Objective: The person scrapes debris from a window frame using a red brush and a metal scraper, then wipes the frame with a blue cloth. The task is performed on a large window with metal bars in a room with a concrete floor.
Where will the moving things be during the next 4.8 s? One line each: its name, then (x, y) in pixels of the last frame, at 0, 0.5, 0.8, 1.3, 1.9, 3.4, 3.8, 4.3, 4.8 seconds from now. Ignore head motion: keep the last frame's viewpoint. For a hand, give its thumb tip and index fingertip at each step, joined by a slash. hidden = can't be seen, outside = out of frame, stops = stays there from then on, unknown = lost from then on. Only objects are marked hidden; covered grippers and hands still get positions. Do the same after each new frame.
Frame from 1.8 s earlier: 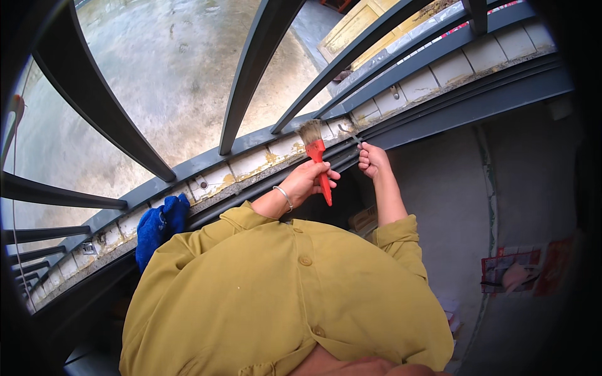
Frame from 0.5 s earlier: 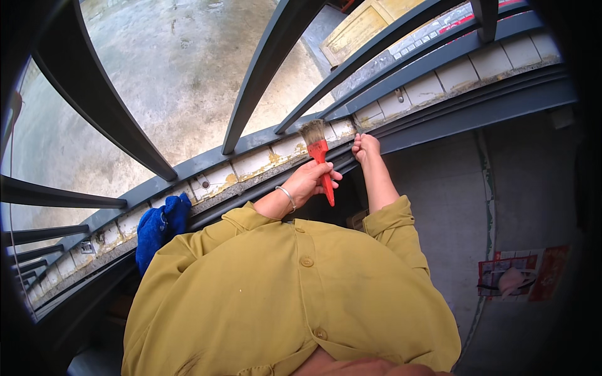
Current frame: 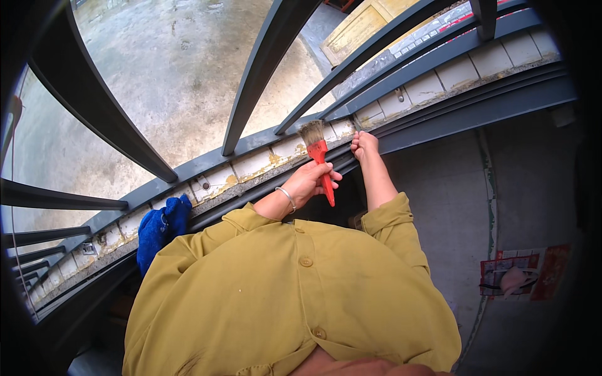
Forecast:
thin metal scraper: (357, 132) (356, 129) (357, 131) (359, 133) (373, 191) (357, 129) (361, 130) (386, 185) (359, 129)
right hand: (360, 131)/(356, 132) (359, 131)/(355, 131) (360, 132)/(355, 133) (364, 139)/(358, 139) (377, 201)/(371, 202) (360, 132)/(357, 132) (365, 136)/(361, 137) (391, 193)/(385, 194) (362, 132)/(355, 140)

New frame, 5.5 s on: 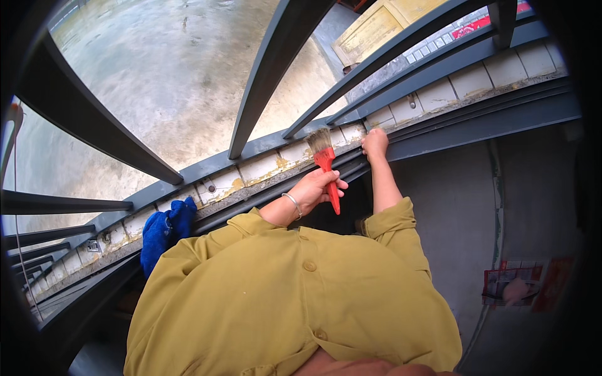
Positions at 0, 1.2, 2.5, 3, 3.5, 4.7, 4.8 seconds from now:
red-handled paintbrush: (326, 168) (321, 173) (328, 180) (329, 198) (361, 165) (343, 186) (341, 185)
thin metal scraper: (366, 128) (354, 211) (360, 206) (344, 199) (322, 188) (264, 176) (264, 177)
left hand: (337, 172)/(339, 179) (327, 179)/(328, 189) (338, 189)/(342, 193) (341, 203)/(348, 208) (330, 204)/(333, 207) (278, 184)/(290, 181) (279, 187)/(290, 183)
right hand: (373, 131)/(367, 135) (358, 224)/(351, 225) (357, 224)/(356, 222) (335, 224)/(348, 214) (359, 159)/(362, 152) (351, 191)/(354, 185) (348, 191)/(350, 186)

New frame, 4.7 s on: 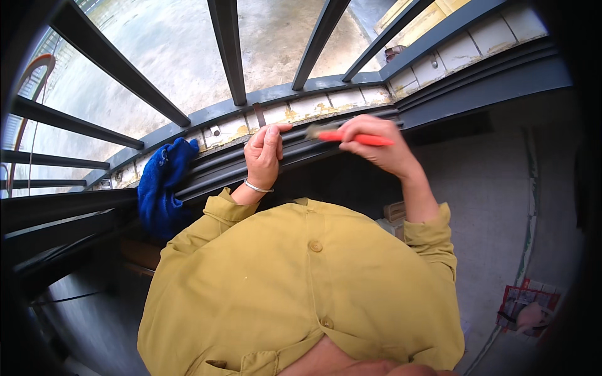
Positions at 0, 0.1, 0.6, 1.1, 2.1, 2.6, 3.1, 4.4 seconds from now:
red-handled paintbrush: (346, 136) (346, 138) (368, 131) (398, 123) (399, 125) (403, 119) (379, 141) (328, 128)
thin metal scraper: (262, 119) (261, 121) (268, 121) (275, 121) (287, 123) (286, 123) (280, 127) (228, 272)
left hand: (274, 128)/(289, 128) (275, 130)/(290, 130) (283, 132)/(295, 133) (290, 133)/(299, 136) (298, 138)/(304, 141) (300, 140)/(306, 141) (302, 136)/(308, 119) (239, 272)/(238, 266)
right hand: (355, 144)/(358, 137) (354, 145)/(357, 139) (371, 139)/(374, 133) (395, 128)/(395, 126) (403, 126)/(403, 126) (400, 127)/(405, 127) (363, 135)/(376, 141) (307, 123)/(313, 121)

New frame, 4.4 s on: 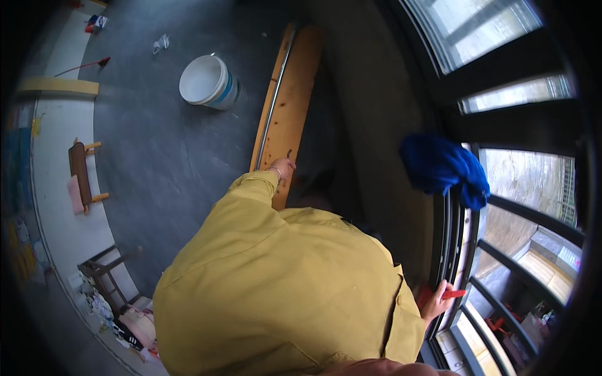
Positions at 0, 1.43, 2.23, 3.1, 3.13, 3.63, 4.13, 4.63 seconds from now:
red-handled paintbrush: (438, 297) (441, 301) (441, 278) (386, 189) (381, 179) (425, 169) (345, 130) (331, 144)
thin metal scraper: (288, 157) (269, 167) (270, 209) hidden hidden hidden hidden hidden
blue cloth: (445, 167) (445, 167) (445, 167) (445, 167) (445, 167) (445, 169) (367, 124) (357, 137)
dark-framed sliding window pane: (480, 38) (480, 38) (480, 38) (480, 38) (480, 38) (480, 38) outside (530, 66)
left hand: (286, 169)/(293, 169) (284, 171)/(284, 165) (407, 252)/(418, 238) (396, 207)/(410, 187) (393, 196)/(404, 183) (434, 174)/(454, 145) (372, 125)/(368, 107) (357, 143)/(355, 124)
right hand: (446, 282)/(444, 284) (447, 288)/(443, 293) (442, 270)/(440, 274) (429, 208)/(441, 191) (439, 203)/(454, 186) (466, 193)/(473, 189) (509, 103)/(509, 96) (518, 207)/(519, 200)

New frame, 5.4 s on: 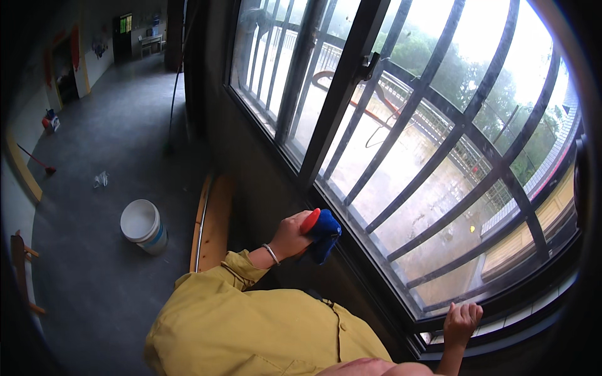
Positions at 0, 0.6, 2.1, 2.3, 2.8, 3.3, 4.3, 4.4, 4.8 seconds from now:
red-handled paintbrush: (303, 228) (300, 204) (324, 141) (325, 138) (300, 125) (281, 133) (307, 228) (306, 228) (331, 244)
blue cloth: (323, 233) (317, 216) (328, 168) (330, 165) (307, 147) (293, 162) (337, 252) (350, 246) (380, 256)
dark-framed sliding window pane: (447, 150) (451, 157) (460, 138) (460, 147) (468, 147) stops
dark-framed sliding window pane with latch: (282, 66) (282, 66) (288, 50) (295, 50) (281, 47) (288, 46) stops
left hand: (315, 230)/(318, 215) (313, 211)/(314, 195) (333, 139)/(338, 132) (334, 136)/(344, 112) (307, 122)/(317, 96) (296, 138)/(293, 127) (321, 244)/(324, 233) (319, 241)/(327, 226) (334, 259)/(354, 231)
right hand: (454, 306)/(456, 312) (470, 334)/(470, 335) (468, 332)/(466, 338) (467, 339)/(465, 344) (466, 339)/(465, 341) (448, 322)/(446, 333) (391, 247)/(382, 249) (403, 254)/(397, 246) (433, 258)/(437, 245)

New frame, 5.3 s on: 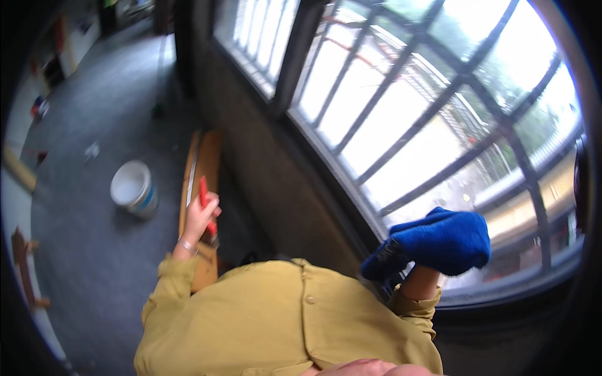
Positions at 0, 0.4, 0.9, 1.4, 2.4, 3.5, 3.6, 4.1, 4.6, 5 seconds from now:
red-handled paintbrush: (208, 211) (277, 188) (319, 176) (319, 172) (321, 168) (324, 169) (322, 169) (312, 173) (305, 186) (303, 185)
blue cloth: (433, 243) (557, 156) (406, 176) hidden (529, 274) (560, 245) hidden (412, 188) (539, 90) (372, 122)
left hand: (215, 201)/(215, 200) (285, 186)/(287, 180) (328, 182)/(334, 175) (326, 179)/(330, 175) (325, 175)/(323, 170) (330, 174)/(328, 170) (326, 173)/(324, 168) (321, 179)/(324, 171) (313, 192)/(318, 187) (311, 193)/(314, 189)

